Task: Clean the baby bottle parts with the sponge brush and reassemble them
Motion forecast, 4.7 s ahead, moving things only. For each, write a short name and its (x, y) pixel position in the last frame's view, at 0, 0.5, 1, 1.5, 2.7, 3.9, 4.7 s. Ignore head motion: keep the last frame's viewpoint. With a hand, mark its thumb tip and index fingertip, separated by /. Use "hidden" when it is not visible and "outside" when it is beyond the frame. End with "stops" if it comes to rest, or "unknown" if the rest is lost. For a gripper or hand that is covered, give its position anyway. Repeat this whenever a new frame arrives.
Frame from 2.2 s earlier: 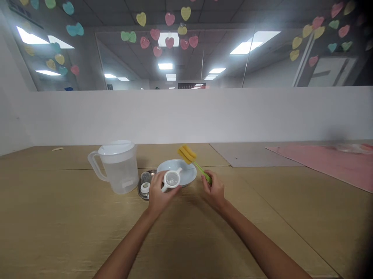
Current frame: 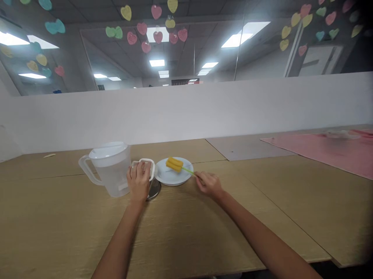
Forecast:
clear baby bottle with white handles: (143, 170) (150, 173) (181, 196) (181, 196) (179, 200) stops
yellow sponge brush with green handle: (181, 167) (197, 161) (195, 175) (194, 175) hidden (193, 180) (193, 180)
clear bottle straw with round disc: (150, 184) (150, 184) (150, 184) (150, 184) (148, 177) (150, 168) (165, 179)
left hand: (147, 172)/(152, 163) (161, 174)/(151, 168) (191, 207)/(186, 189) (190, 207)/(185, 184) (155, 184)/(153, 186) (153, 173)/(155, 171) (166, 182)/(169, 182)
right hand: (197, 177)/(193, 174) (205, 171)/(203, 166) (199, 179)/(196, 176) (199, 174)/(196, 174) (193, 177)/(186, 175) (196, 170)/(192, 167) (197, 169)/(194, 166)

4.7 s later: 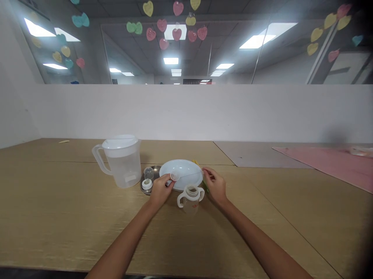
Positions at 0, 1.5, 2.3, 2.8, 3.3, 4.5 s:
thin wire straw brush: (190, 172) (179, 189) stops
right hand: (206, 171)/(202, 168) (189, 213)/(185, 215) (190, 213)/(185, 214) (190, 212)/(185, 215) (189, 210)/(184, 211) (188, 203)/(183, 201)

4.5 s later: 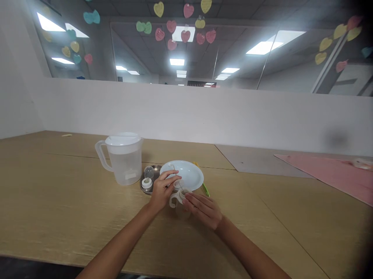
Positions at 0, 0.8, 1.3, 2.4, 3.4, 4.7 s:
thin wire straw brush: (181, 191) hidden hidden (190, 193) (189, 193) (196, 177)
left hand: (176, 180)/(182, 178) (180, 185)/(188, 183) (179, 184)/(187, 182) (175, 181)/(181, 179) (173, 178)/(177, 176) (173, 178)/(180, 176)
right hand: (188, 204)/(184, 202) (190, 200)/(186, 197) (189, 201)/(187, 200) (193, 203)/(189, 204) (197, 206)/(194, 208) (205, 178)/(203, 178)

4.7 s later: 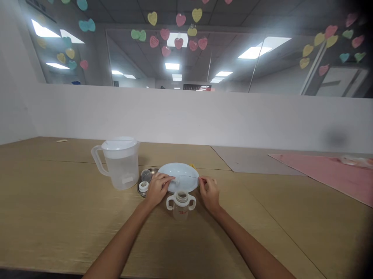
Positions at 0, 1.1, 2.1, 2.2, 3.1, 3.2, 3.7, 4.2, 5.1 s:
clear bottle straw with round disc: (176, 182) (171, 186) (182, 196) stops
thin wire straw brush: (188, 177) (186, 177) (183, 177) (183, 178) (179, 180) stops
white bottle collar with nipple: (143, 186) (143, 186) hidden hidden (154, 178) (160, 176) (183, 184) (189, 195) (187, 190)
left hand: (169, 180)/(176, 178) (172, 183)/(174, 179) (159, 178)/(162, 175) (154, 176)/(155, 175) (154, 173)/(150, 175) (159, 172)/(155, 173) (174, 188)/(180, 183) (178, 198)/(184, 195) (173, 196)/(181, 192)
right hand: (201, 179)/(199, 179) (197, 180)/(195, 182) (198, 179)/(197, 181) (200, 178)/(198, 180) (204, 177)/(201, 176) (205, 177)/(203, 174) (192, 202)/(189, 194) (187, 205)/(189, 189) (185, 196)/(186, 190)

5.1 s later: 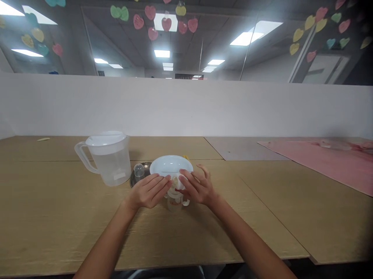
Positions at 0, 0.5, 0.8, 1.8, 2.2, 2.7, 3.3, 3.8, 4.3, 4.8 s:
white bottle collar with nipple: (178, 182) (179, 180) (193, 168) (174, 184) stops
left hand: (164, 188)/(173, 184) (167, 188)/(176, 185) (157, 174)/(159, 162) (182, 194)/(173, 170) (180, 192)/(172, 175) (179, 193)/(175, 175) (177, 193)/(175, 176) (176, 192)/(173, 173) (180, 192)/(169, 165) (182, 192)/(173, 168)
right hand: (178, 188)/(178, 181) (180, 185)/(178, 180) (188, 174)/(192, 168) (176, 186)/(177, 178) (178, 192)/(178, 196) (179, 193)/(176, 193) (179, 196)/(172, 195) (179, 200)/(171, 199) (183, 191)/(177, 193) (180, 184)/(178, 178)

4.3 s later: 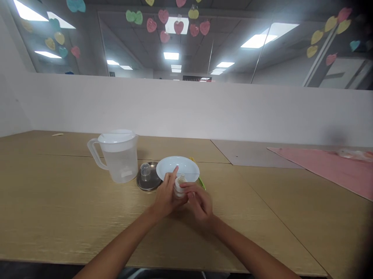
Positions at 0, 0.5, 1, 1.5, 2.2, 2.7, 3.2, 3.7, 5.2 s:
left hand: (187, 194)/(177, 167) (189, 194)/(181, 170) (187, 196)/(178, 167) (180, 186)/(181, 169) (182, 189)/(181, 169) (189, 196)/(180, 168) (189, 195)/(179, 168) (189, 195)/(181, 168) (186, 194)/(182, 172)
right hand: (192, 194)/(185, 194) (188, 185)/(187, 180) (188, 196)/(183, 197) (180, 209)/(173, 207) (183, 205)/(175, 202) (190, 194)/(188, 185) (191, 196)/(188, 188) (190, 189)/(188, 182) (181, 189)/(184, 177)

